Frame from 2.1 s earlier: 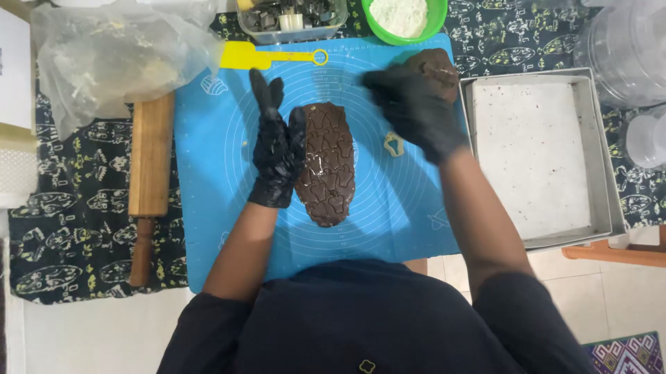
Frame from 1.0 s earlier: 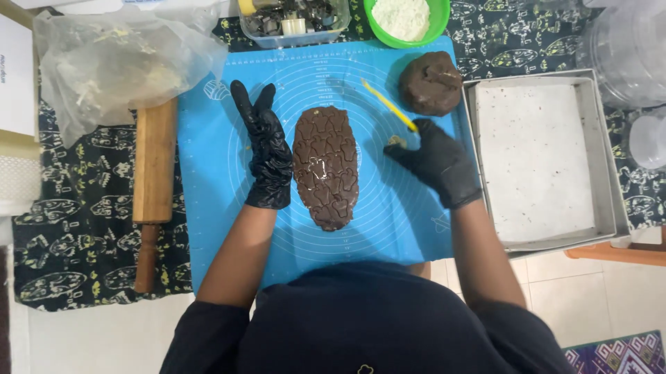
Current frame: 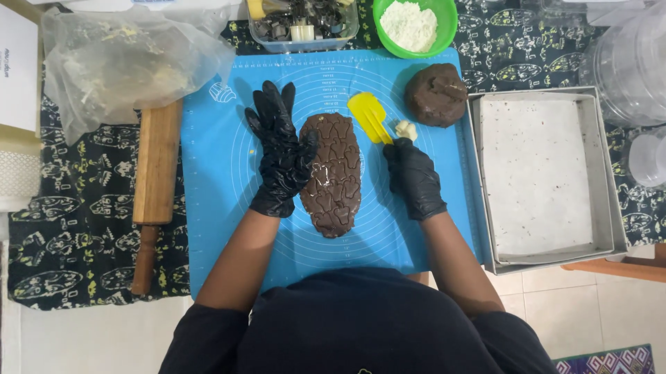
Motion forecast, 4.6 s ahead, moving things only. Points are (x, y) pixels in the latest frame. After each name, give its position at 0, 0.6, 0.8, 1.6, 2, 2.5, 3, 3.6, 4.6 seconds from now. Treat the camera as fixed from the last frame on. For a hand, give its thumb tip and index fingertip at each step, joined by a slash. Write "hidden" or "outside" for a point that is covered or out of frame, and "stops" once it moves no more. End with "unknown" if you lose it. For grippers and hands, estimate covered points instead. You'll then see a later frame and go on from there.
left hand: (321, 130)/(285, 90) (297, 124)/(276, 97) (298, 124)/(278, 97) (300, 121)/(282, 93) (303, 119)/(283, 90) (305, 120)/(284, 90) (306, 121)/(283, 92) (300, 125)/(274, 89) (314, 131)/(317, 107)
right hand: (390, 147)/(389, 148) (394, 149)/(395, 137) (399, 150)/(399, 140) (408, 146)/(413, 154) (393, 148)/(396, 150) (406, 163)/(394, 147) (393, 152)/(392, 151) (391, 150)/(392, 151) (399, 144)/(406, 134)

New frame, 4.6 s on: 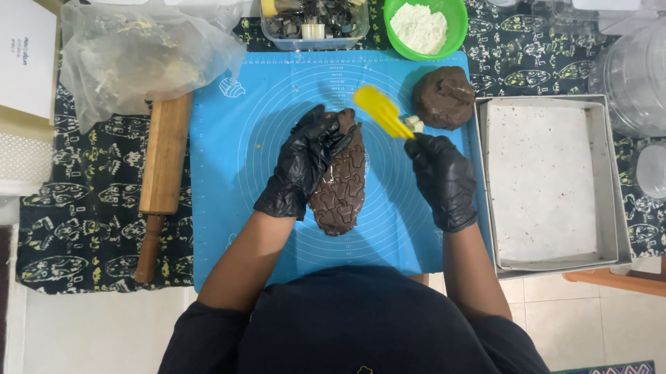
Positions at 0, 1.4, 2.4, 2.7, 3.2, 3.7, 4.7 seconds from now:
small chocolate dough cutout: (346, 121) (375, 144) (502, 129) (505, 117) hidden hidden hidden
left hand: (323, 130)/(327, 107) (354, 151)/(336, 112) (295, 150)/(278, 101) (271, 150)/(243, 109) (268, 137)/(240, 106) (271, 137)/(243, 105) (272, 135)/(247, 106)
right hand: (407, 145)/(415, 137) (392, 150)/(381, 138) (520, 120)/(507, 132) (519, 120)/(513, 114) (498, 116)/(502, 106) (506, 111)/(516, 106) (500, 112)/(503, 115)

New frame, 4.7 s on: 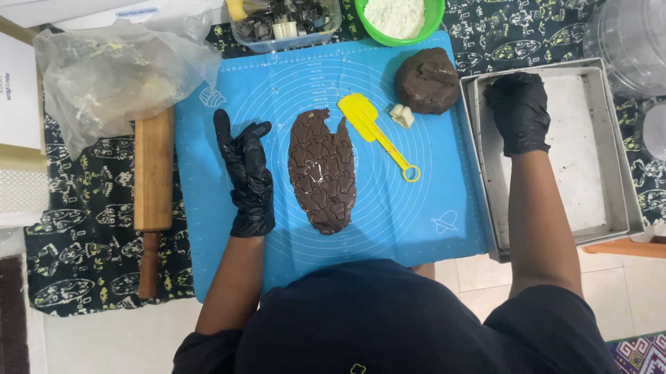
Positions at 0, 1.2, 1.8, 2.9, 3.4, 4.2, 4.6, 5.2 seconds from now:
right hand: (490, 89)/(494, 92) (500, 103)/(504, 107) (485, 92)/(491, 105) (483, 95)/(500, 111) (480, 93)/(487, 115) (484, 101)/(489, 111) (494, 101)/(490, 91) (422, 90)/(421, 78)

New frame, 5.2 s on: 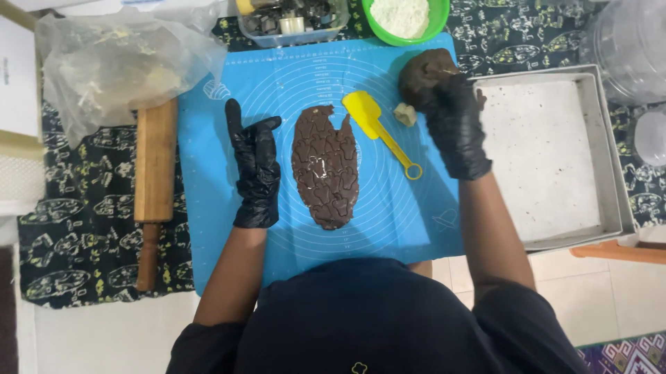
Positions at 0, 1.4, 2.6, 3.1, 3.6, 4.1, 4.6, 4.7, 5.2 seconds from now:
yellow plastic spatula: (380, 131) (345, 94) (350, 107) (348, 109) (347, 113) (347, 112) (344, 97) (341, 97) (356, 117)
small chocolate dough cutout: hidden (308, 126) (308, 126) (308, 126) (308, 126) (310, 124) (301, 105) (297, 102) (311, 115)
ragged chocolate dough piece: hidden (321, 119) (321, 119) (321, 119) (321, 119) (322, 119) (315, 100) (312, 98) (325, 111)
left hand: (264, 133)/(232, 106) (276, 119)/(231, 94) (301, 120)/(297, 103) (298, 123)/(293, 102) (297, 123)/(294, 101) (296, 121)/(281, 101) (280, 109)/(271, 88) (272, 114)/(255, 88) (290, 125)/(277, 102)
right hand: (427, 89)/(427, 77) (360, 100)/(368, 86) (363, 103)/(362, 89) (361, 109)/(356, 96) (361, 112)/(355, 102) (364, 108)/(354, 92) (362, 92)/(360, 69) (363, 98)/(360, 81) (376, 118)/(377, 106)

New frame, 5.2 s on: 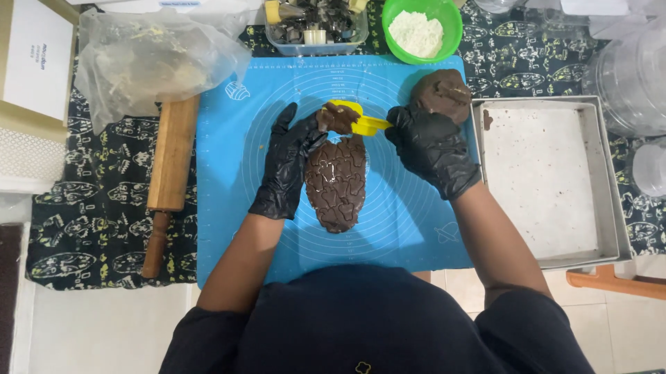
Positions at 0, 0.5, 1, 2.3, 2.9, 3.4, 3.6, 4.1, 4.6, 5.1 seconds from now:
yellow plastic spatula: (371, 125) (380, 139) (406, 155) (428, 164) stops
small chocolate dough cutout: (327, 121) (339, 127) (342, 139) (376, 175) (368, 167) (362, 162) (360, 160) (381, 160) (483, 138) (505, 120)
ragged chocolate dough piece: (341, 117) (353, 127) (382, 138) (403, 147) stops
left hand: (305, 129)/(294, 107) (321, 131)/(304, 110) (337, 142)/(320, 116) (371, 182)/(352, 121) (363, 171)/(336, 121) (350, 163)/(326, 121) (346, 162)/(337, 123) (368, 189)/(350, 133) (299, 124)/(324, 128) (261, 131)/(247, 112)
right hand: (389, 128)/(391, 116) (400, 147)/(403, 140) (418, 161)/(426, 152) (392, 171)/(386, 167) (410, 152)/(411, 139) (382, 160)/(383, 150) (377, 177)/(381, 165) (398, 162)/(391, 154) (488, 138)/(484, 135) (513, 118)/(512, 115)

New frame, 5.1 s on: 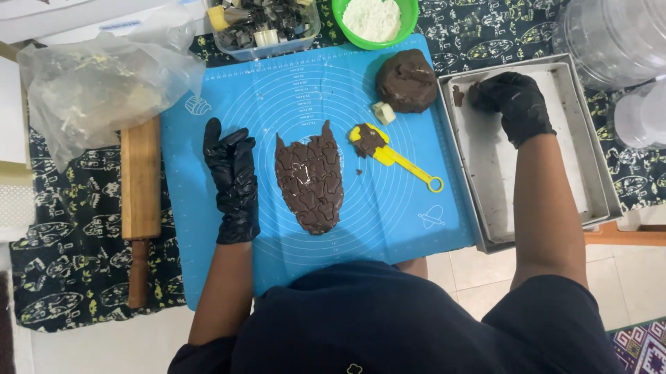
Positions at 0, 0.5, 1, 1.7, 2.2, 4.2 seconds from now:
left hand: (230, 142)/(213, 125) (238, 141)/(213, 125) (240, 143)/(214, 124) (243, 143)/(218, 123) (249, 145)/(220, 123) (391, 201)/(400, 187)
right hand: (483, 91)/(481, 87) (476, 89)/(478, 97) (471, 91)/(476, 92) (524, 80)/(509, 69) (479, 89)/(475, 81) (435, 116)/(403, 88)

